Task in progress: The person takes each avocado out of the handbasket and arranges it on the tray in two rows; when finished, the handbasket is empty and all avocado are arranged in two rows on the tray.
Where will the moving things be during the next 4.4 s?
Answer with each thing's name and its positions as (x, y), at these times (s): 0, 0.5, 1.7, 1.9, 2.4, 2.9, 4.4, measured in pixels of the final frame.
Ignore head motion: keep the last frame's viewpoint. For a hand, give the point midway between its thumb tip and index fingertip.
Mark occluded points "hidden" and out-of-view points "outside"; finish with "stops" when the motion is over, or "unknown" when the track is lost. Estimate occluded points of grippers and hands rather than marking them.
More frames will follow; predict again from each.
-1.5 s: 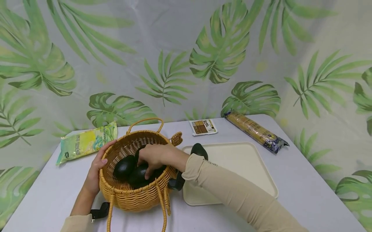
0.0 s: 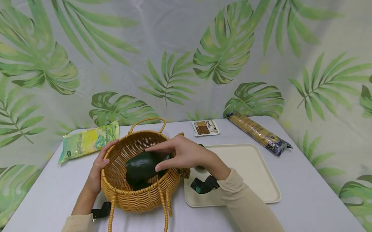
dark green avocado: (143, 166) (157, 159) (191, 153) (198, 152) (211, 151) (218, 149) (221, 152)
right hand: (154, 159) (168, 156) (200, 149) (207, 150) (220, 148) (226, 147) (224, 147)

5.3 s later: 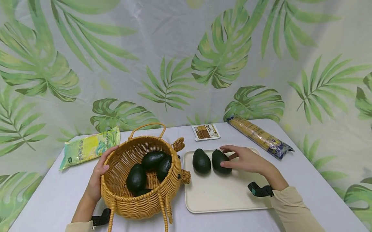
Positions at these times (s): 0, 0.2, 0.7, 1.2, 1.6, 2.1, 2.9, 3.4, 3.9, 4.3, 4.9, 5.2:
right hand: (223, 155) (223, 156) (221, 156) (223, 155) (224, 149) (215, 144) (191, 142) (175, 145) (163, 147) (156, 146) (141, 148) (133, 152)

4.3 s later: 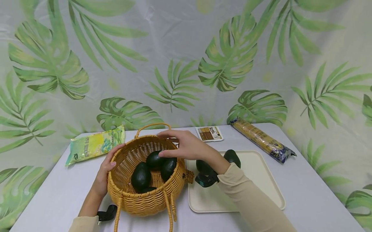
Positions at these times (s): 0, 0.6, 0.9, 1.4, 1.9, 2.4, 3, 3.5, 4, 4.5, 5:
dark green avocado: (141, 176) (141, 176) (141, 176) (141, 176) (141, 176) (142, 177) (142, 178) (140, 179) (133, 181) stops
right hand: (163, 145) (147, 147) (139, 150) (136, 157) (136, 167) (140, 172) (142, 176) (140, 174) (136, 179) (137, 176) (134, 166)

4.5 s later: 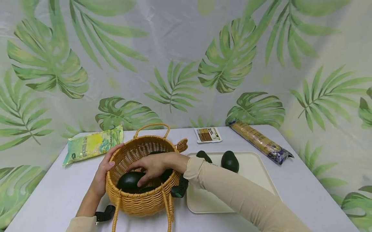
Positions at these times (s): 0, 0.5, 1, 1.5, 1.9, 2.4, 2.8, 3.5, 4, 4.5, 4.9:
dark green avocado: (131, 182) (133, 181) (133, 181) (133, 181) (132, 181) (132, 182) (134, 183) (134, 175) (133, 167) (136, 164) (141, 161)
right hand: (135, 176) (133, 166) (128, 166) (130, 175) (132, 176) (133, 177) (134, 178) (134, 170) (134, 162) (139, 159) (145, 156)

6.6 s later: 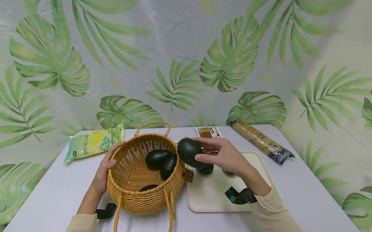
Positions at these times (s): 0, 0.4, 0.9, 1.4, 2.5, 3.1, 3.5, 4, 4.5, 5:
dark green avocado: (230, 170) (230, 170) (230, 170) (230, 170) (230, 170) (231, 159) (225, 158) (223, 159) (222, 162) (222, 162)
dark green avocado: (191, 153) (205, 151) (218, 147) (231, 145) (250, 155) (247, 160) (241, 160) stops
right hand: (197, 147) (210, 146) (223, 144) (235, 141) (251, 152) (249, 157) (243, 157) (242, 156) (246, 156) (243, 146)

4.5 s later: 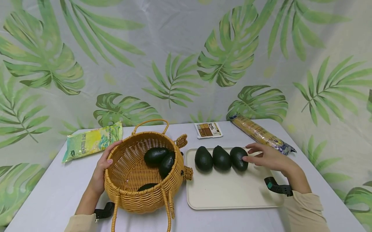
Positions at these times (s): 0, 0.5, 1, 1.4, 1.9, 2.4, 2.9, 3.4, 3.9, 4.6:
right hand: (246, 152) (243, 143) (233, 136) (223, 135) (208, 135) (195, 136) (182, 137) (174, 139) (170, 139) (159, 142)

